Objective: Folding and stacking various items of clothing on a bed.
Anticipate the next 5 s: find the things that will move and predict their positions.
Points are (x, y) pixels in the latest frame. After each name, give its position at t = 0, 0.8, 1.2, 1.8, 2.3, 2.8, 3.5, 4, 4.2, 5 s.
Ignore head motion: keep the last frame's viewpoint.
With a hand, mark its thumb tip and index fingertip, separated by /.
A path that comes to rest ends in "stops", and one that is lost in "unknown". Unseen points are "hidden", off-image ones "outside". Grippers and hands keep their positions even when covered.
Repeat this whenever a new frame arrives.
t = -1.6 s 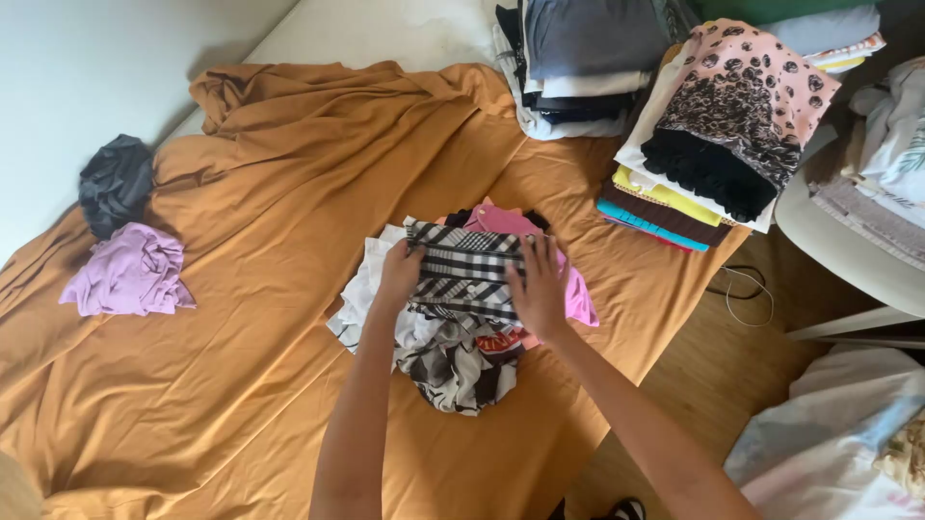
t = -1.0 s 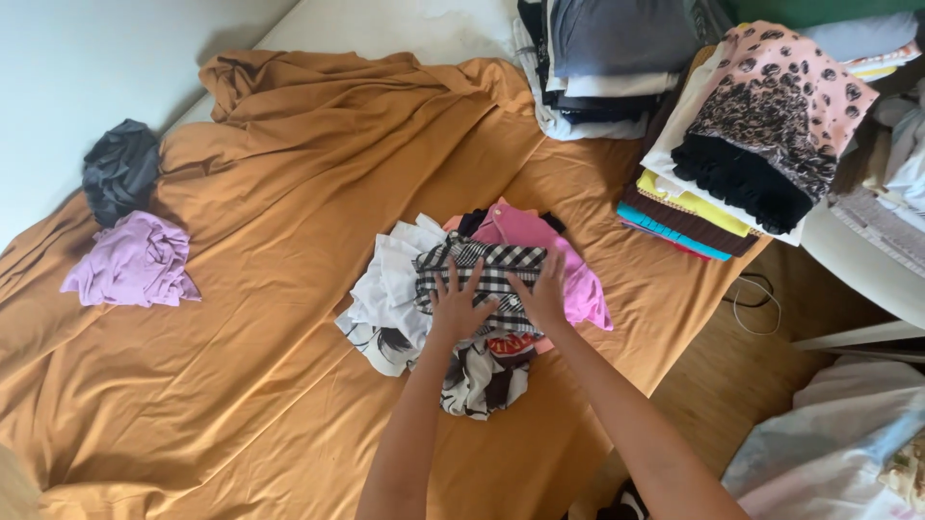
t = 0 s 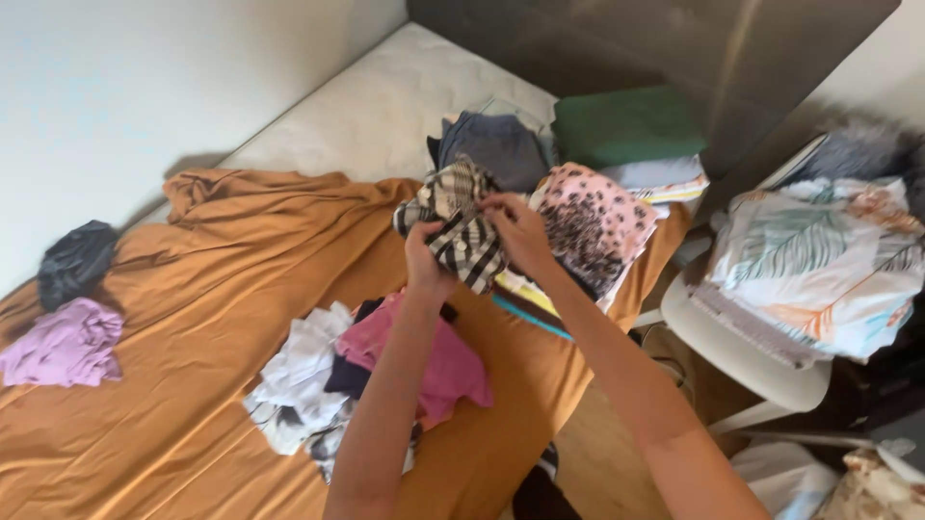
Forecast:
black and white checkered shirt: (455, 224) (541, 176) (518, 171) (494, 171) (488, 167) (475, 166) stops
left hand: (440, 215)/(449, 211) (498, 163)/(480, 196) (489, 202)/(477, 199) (475, 198)/(468, 187) (504, 200)/(486, 174) (503, 207)/(480, 184) (504, 214)/(475, 188) (500, 215)/(471, 186) (497, 220)/(473, 182) (503, 214)/(473, 184)
right hand: (488, 214)/(479, 203) (568, 162)/(562, 164) (541, 152)/(543, 137) (514, 151)/(514, 131) (477, 163)/(471, 141) (467, 194)/(466, 160) (464, 197)/(462, 163) (461, 196)/(460, 163) (462, 197)/(461, 163) (461, 182)/(460, 155)

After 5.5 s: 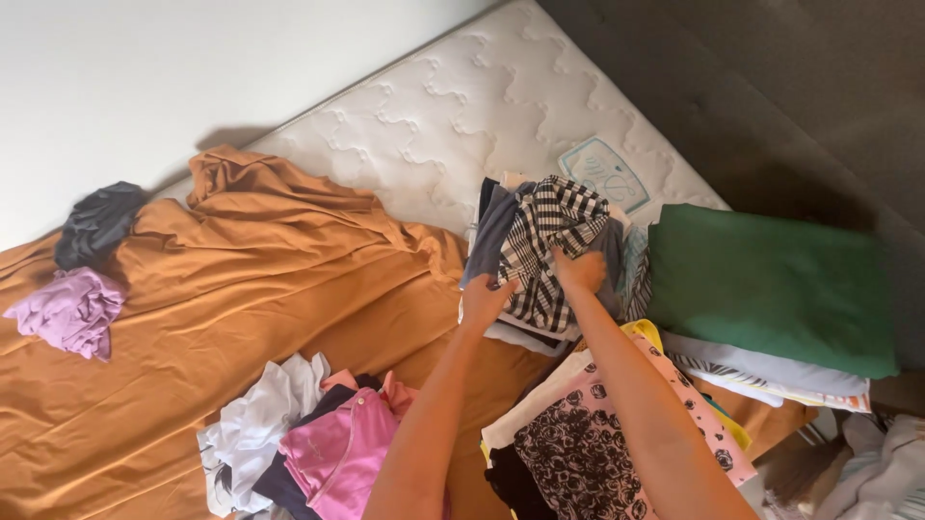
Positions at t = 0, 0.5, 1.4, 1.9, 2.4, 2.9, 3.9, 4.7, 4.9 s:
black and white checkered shirt: (546, 251) (563, 265) (647, 468) (641, 471) (641, 471) (641, 471) (674, 430) (696, 497) (697, 485)
left hand: (519, 287)/(500, 287) (529, 271)/(523, 245) (573, 487)/(571, 439) outside/(628, 457) outside/(605, 436) outside/(603, 421) (632, 503)/(606, 409) outside/(602, 420) (641, 497)/(600, 410)
right hand: (556, 248)/(587, 256) (603, 229)/(573, 236) (743, 467)/(765, 426) (636, 475)/(682, 414) (610, 429)/(644, 383) (605, 423)/(641, 378) (618, 393)/(647, 363) (631, 478)/(652, 434) (631, 467)/(652, 425)

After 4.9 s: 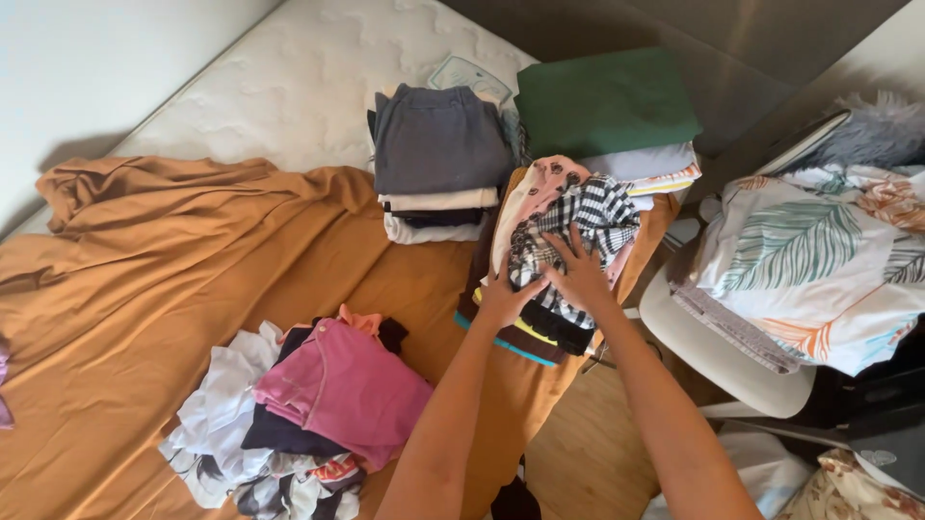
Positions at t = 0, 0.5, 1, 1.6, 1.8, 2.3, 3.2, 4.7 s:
black and white checkered shirt: (575, 238) (585, 245) (584, 257) stops
bright pink shirt: (344, 387) (344, 387) (344, 387) (374, 379) (367, 390) (395, 507) outside outside
left hand: (551, 281)/(508, 251) (539, 272)/(502, 250) (491, 294)/(459, 268) (379, 387)/(370, 371) (383, 372)/(382, 365) (415, 313)/(418, 322) (437, 336)/(454, 322) (290, 447)/(275, 405)
right hand: (537, 266)/(543, 234) (543, 262)/(554, 231) (504, 276)/(518, 241) (414, 390)/(408, 356) (416, 371)/(414, 367) (501, 329)/(484, 313) (485, 335)/(503, 319) (585, 385)/(605, 374)

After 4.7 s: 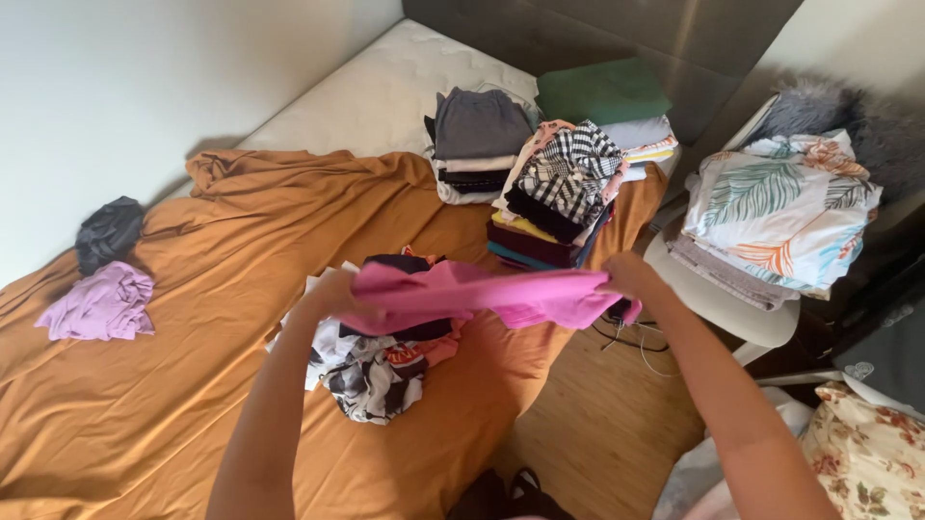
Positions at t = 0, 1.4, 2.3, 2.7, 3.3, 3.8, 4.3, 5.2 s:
bright pink shirt: (484, 296) (500, 160) (451, 255) (448, 271) (451, 295) (444, 281) (426, 252) (445, 283)
left hand: (378, 316)/(362, 296) (379, 179)/(366, 164) (349, 276)/(347, 264) (334, 290)/(335, 292) (330, 337)/(325, 341) (395, 263)/(385, 265) (379, 248)/(376, 247) (364, 282)/(364, 283)
right hand: (597, 294)/(612, 286) (694, 199)/(679, 204) (600, 267)/(600, 280) (582, 299)/(582, 306) (589, 335)/(586, 331) (480, 287)/(473, 274) (403, 253)/(401, 254) (512, 289)/(516, 284)

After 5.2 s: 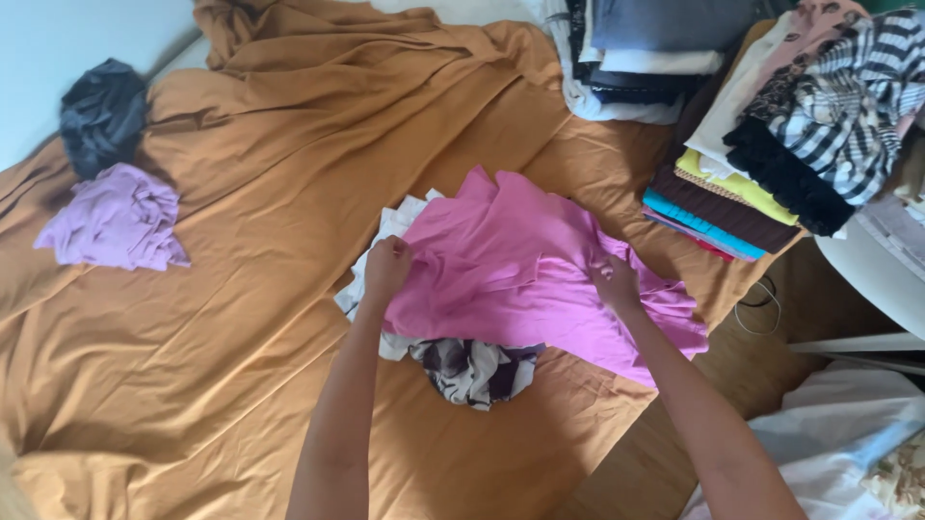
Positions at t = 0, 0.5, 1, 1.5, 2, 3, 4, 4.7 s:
bright pink shirt: (520, 274) (523, 297) (530, 295) (531, 265) (515, 284) (523, 280) (463, 267) (472, 270)
left hand: (407, 252)/(407, 251) (448, 226)/(437, 223) (461, 209)/(453, 211) (392, 169)/(397, 165) (382, 265)/(376, 271) (372, 224)/(341, 210) (411, 234)/(408, 224) (411, 250)/(397, 255)
right hand: (592, 269)/(597, 261) (627, 298)/(639, 288) (693, 284)/(698, 283) (750, 264)/(744, 255) (685, 291)/(679, 311) (670, 286)/(685, 297) (430, 271)/(433, 227) (474, 290)/(488, 249)

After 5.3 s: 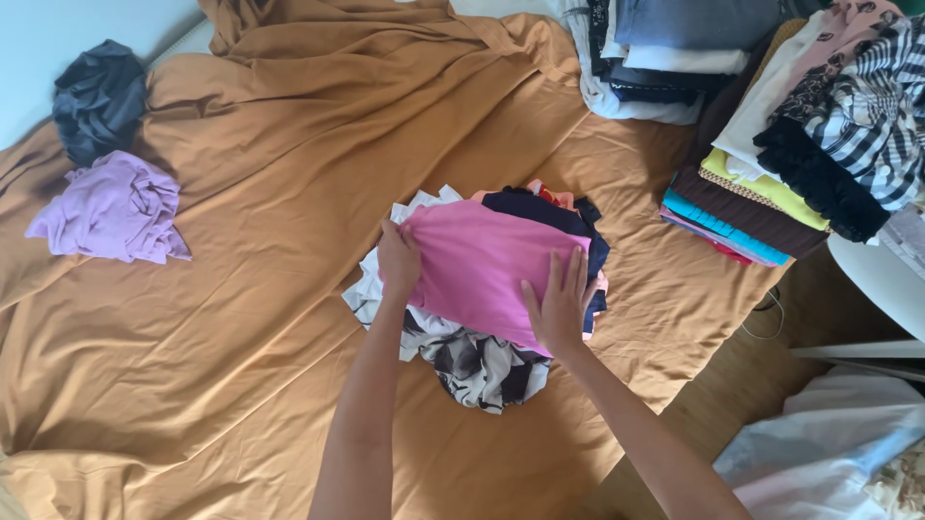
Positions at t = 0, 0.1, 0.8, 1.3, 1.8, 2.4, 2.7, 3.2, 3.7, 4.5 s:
bright pink shirt: (491, 272) (492, 275) (491, 267) (526, 261) (655, 261) (816, 137) (809, 143) (802, 201) (811, 201) (811, 201)
left hand: (406, 228)/(402, 232) (413, 237)/(405, 235) (535, 270)/(506, 247) (528, 258)/(544, 255) (630, 289)/(650, 275) (787, 166)/(802, 178) (787, 196)/(756, 159) (773, 210)/(753, 205) (886, 282)/(857, 198) (878, 272)/(839, 183)
right hand: (523, 282)/(552, 251) (535, 278)/(572, 247) (539, 305)/(558, 268) (547, 321)/(528, 295) (915, 307)/(775, 257) outside outside outside (821, 179)/(843, 132) (802, 168)/(825, 125)

